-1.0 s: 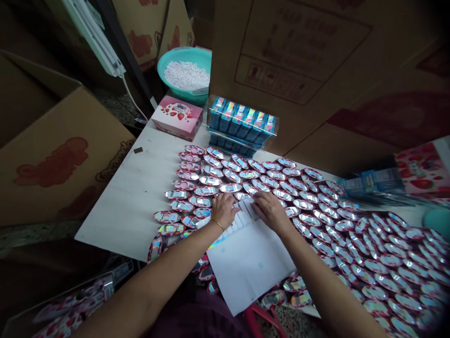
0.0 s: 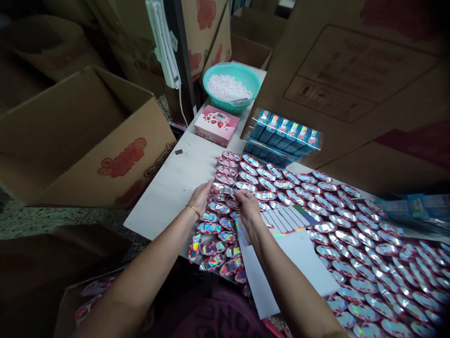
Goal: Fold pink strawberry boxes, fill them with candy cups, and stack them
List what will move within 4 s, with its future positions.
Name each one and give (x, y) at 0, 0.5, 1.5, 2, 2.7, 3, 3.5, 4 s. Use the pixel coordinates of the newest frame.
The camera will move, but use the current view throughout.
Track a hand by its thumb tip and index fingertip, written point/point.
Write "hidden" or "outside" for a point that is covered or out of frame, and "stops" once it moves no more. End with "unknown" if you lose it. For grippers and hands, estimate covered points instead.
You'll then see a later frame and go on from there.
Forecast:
white sticker backing sheet: (285, 255) (285, 255) (285, 255) (285, 255) (282, 258) (290, 262) (300, 261) (298, 266)
left hand: (215, 181)/(216, 188) (222, 192)/(218, 192) (222, 182)/(219, 188) (214, 184)/(214, 186) (261, 207)/(255, 198) (281, 219)/(276, 213) (281, 217)/(278, 214) (271, 199)/(268, 201)
right hand: (236, 190)/(237, 194) (235, 190)/(235, 194) (236, 188)/(238, 191) (231, 189)/(230, 192) (299, 201)/(294, 195) (296, 211)/(289, 203) (319, 217)/(313, 216) (296, 197)/(293, 200)

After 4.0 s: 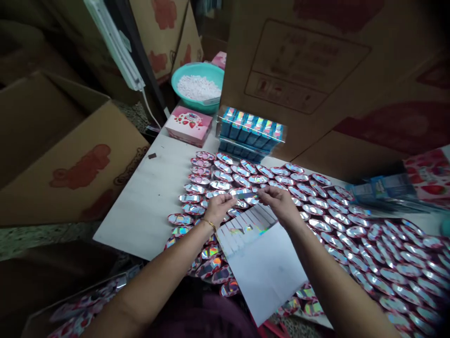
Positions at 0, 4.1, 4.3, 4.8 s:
left hand: (236, 196)/(236, 199) outside outside outside
right hand: (258, 192)/(258, 195) outside outside outside

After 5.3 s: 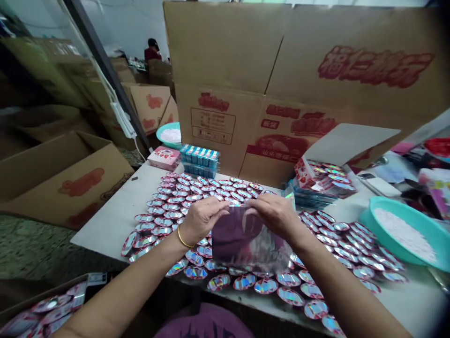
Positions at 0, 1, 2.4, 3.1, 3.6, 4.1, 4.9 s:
holographic sticker sheet: (250, 239) (216, 226) (178, 213) (180, 209) (180, 209) (186, 211) (188, 218)
left hand: (228, 212)/(233, 205) (170, 210)/(177, 211) (165, 196)/(166, 197) (162, 182)/(161, 179) (163, 184)/(163, 183) (174, 198)/(172, 200) (174, 198)/(173, 200)
right hand: (248, 213)/(248, 207) (214, 193)/(230, 195) (168, 187)/(169, 191) (170, 180)/(171, 185) (179, 182)/(179, 182) (178, 201)/(175, 198) (180, 204)/(176, 198)

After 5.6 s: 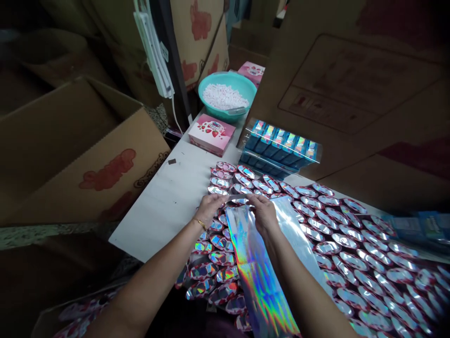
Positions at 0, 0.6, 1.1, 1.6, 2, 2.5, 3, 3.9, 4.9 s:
holographic sticker sheet: (274, 265) (274, 265) (274, 265) (279, 264) (279, 268) (276, 267) (256, 251) (261, 254) (261, 254)
holographic sticker strip: (238, 196) (221, 173) hidden hidden hidden hidden hidden hidden hidden
holographic sticker strip: hidden hidden hidden hidden hidden hidden (243, 204) (224, 170) (233, 167)
left hand: (227, 195)/(228, 200) (216, 169)/(214, 172) (221, 185)/(218, 182) (230, 212)/(229, 211) (231, 210)/(230, 210) (232, 209)/(231, 211) (232, 209)/(236, 210) (217, 166)/(215, 171) (231, 169)/(233, 164)
right hand: (248, 195)/(247, 197) (231, 174)/(230, 177) (251, 188)/(247, 184) (240, 217)/(234, 208) (242, 217)/(237, 206) (249, 220)/(246, 221) (254, 200)/(253, 206) unknown

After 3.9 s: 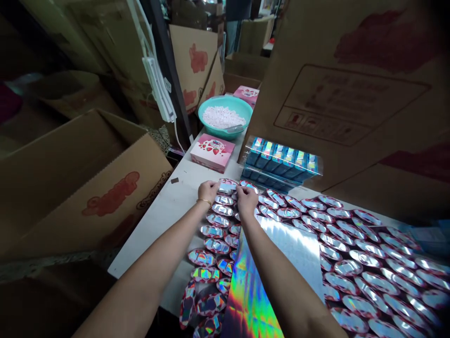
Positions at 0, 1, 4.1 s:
holographic sticker sheet: (276, 284) (276, 284) outside
holographic sticker strip: (228, 187) (236, 183) hidden
left hand: (220, 183)/(219, 188) (234, 185)/(235, 179) unknown

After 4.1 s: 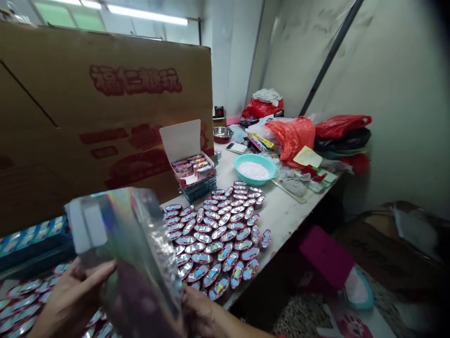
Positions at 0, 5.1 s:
left hand: (113, 268)/(109, 258) (357, 267)/(361, 258)
right hand: (179, 307)/(172, 285) outside

